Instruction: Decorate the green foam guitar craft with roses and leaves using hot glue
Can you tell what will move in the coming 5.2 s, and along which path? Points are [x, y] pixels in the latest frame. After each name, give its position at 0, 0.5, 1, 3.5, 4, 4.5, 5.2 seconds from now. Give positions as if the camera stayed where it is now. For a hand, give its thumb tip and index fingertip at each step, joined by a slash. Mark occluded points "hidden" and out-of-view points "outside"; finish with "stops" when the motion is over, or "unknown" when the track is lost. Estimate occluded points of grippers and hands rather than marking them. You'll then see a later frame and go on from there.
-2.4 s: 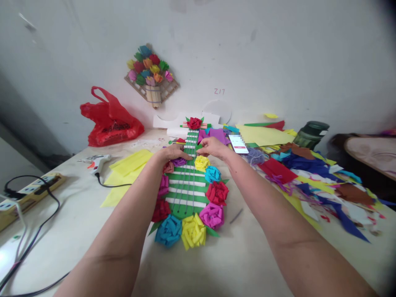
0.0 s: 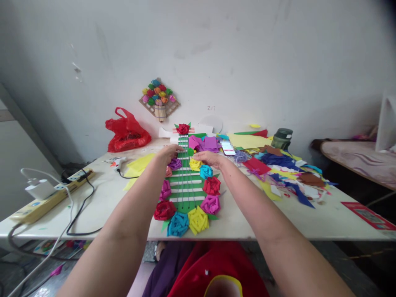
right hand: [192, 159]/[192, 160] [191, 155]/[193, 152] [192, 155]/[195, 153] [197, 157]/[196, 154] [195, 154]/[197, 152] [194, 155]/[200, 154] [193, 157]/[197, 158]

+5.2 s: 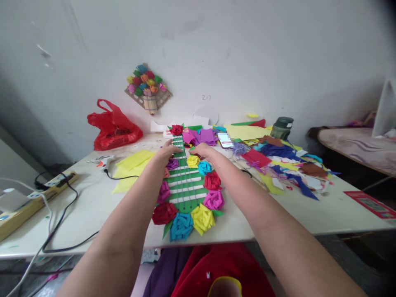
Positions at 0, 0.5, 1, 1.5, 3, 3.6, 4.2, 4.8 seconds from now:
left hand: [183, 151]/[174, 139] [180, 156]/[174, 147] [191, 158]/[191, 157] [189, 162]/[190, 160] [184, 155]/[181, 154] [183, 145]/[181, 144] [180, 139]/[180, 136] [174, 137]/[176, 135]
right hand: [188, 152]/[193, 154] [187, 159]/[190, 159] [189, 160]/[192, 160] [190, 160]/[193, 160] [197, 153]/[197, 159] [200, 144]/[198, 152] [189, 141]/[193, 142] [192, 140]/[195, 141]

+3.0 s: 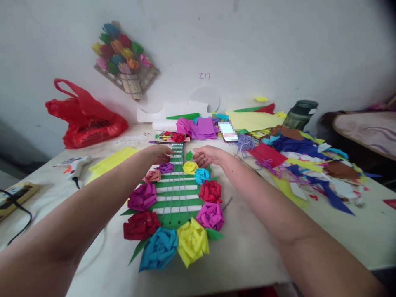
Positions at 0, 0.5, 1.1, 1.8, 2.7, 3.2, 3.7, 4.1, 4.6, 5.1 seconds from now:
green foam guitar craft with roses: [177, 191] [175, 188] [177, 192] [181, 193] [180, 193] [180, 193] [180, 192] [176, 189] [163, 163] [163, 165]
left hand: [177, 154]/[173, 153] [173, 143]/[172, 142] [167, 138]/[169, 132] [158, 135]/[161, 132] [160, 138]/[160, 133] unknown
right hand: [193, 151]/[194, 159] [197, 141]/[194, 152] [180, 141]/[187, 141] [186, 139]/[189, 141] [186, 140]/[187, 146] [188, 140]/[187, 138] [183, 138]/[189, 143] [201, 120]/[196, 142] [216, 140]/[208, 151] [215, 160]/[207, 158]

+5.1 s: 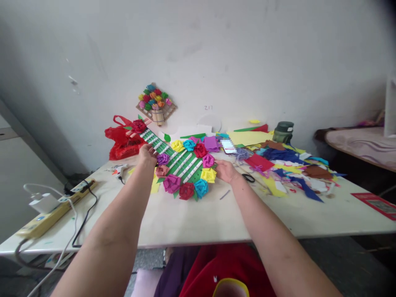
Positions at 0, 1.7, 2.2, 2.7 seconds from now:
green foam guitar craft with roses: [181, 165] [187, 159] [191, 154] [197, 147]
left hand: [152, 145]/[151, 144] [158, 147]/[157, 147] [155, 140]/[163, 148] [186, 153]/[184, 152]
right hand: [216, 162]/[210, 161] [212, 167]/[212, 164] [215, 165]/[216, 161] [217, 163]/[218, 160]

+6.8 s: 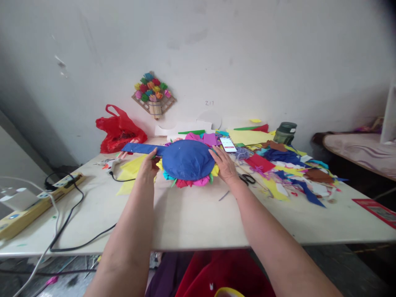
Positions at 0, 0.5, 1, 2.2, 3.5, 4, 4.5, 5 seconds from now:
green foam guitar craft with roses: [183, 159] [184, 160] [185, 161] [188, 161] [181, 156] [181, 155] [181, 154] [187, 151]
left hand: [158, 149]/[157, 153] [160, 148]/[157, 150] [166, 146]/[164, 147] [170, 144]/[167, 145] [157, 146]/[153, 149] [157, 148]/[153, 150] [157, 139]/[157, 145] [159, 138]/[160, 144]
right hand: [219, 162]/[209, 150] [222, 165]/[211, 153] [196, 155]/[195, 149] [202, 143]/[202, 146] [224, 162]/[217, 147] [211, 168]/[203, 154] [210, 165]/[204, 156] [210, 159]/[209, 157]

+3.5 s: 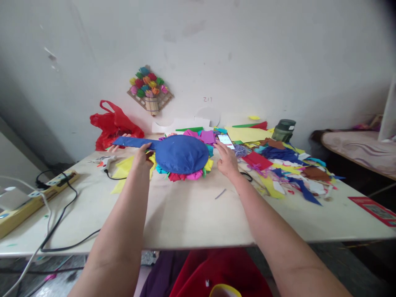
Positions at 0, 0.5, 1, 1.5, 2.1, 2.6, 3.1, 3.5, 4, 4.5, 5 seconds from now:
green foam guitar craft with roses: [177, 153] [177, 153] [177, 151] [183, 149] [184, 153] [182, 153] [184, 143] [181, 144] [181, 144] [178, 145] [183, 150]
left hand: [152, 144]/[149, 146] [152, 146]/[148, 148] [152, 136]/[152, 143] [154, 135]/[156, 142] [155, 145]/[158, 145] [144, 151]/[158, 151] [168, 154]/[169, 151] [170, 156]/[168, 154] [173, 160]/[170, 155] [170, 163]/[168, 159] [172, 166]/[170, 161]
right hand: [221, 160]/[214, 144] [208, 166]/[199, 152] [206, 163]/[200, 154] [207, 157]/[206, 155] [206, 161]/[207, 159] [205, 160]/[205, 158] [202, 154]/[203, 154] [199, 158]/[201, 157] [197, 158]/[199, 158] [204, 152]/[200, 156] [211, 148]/[207, 149]

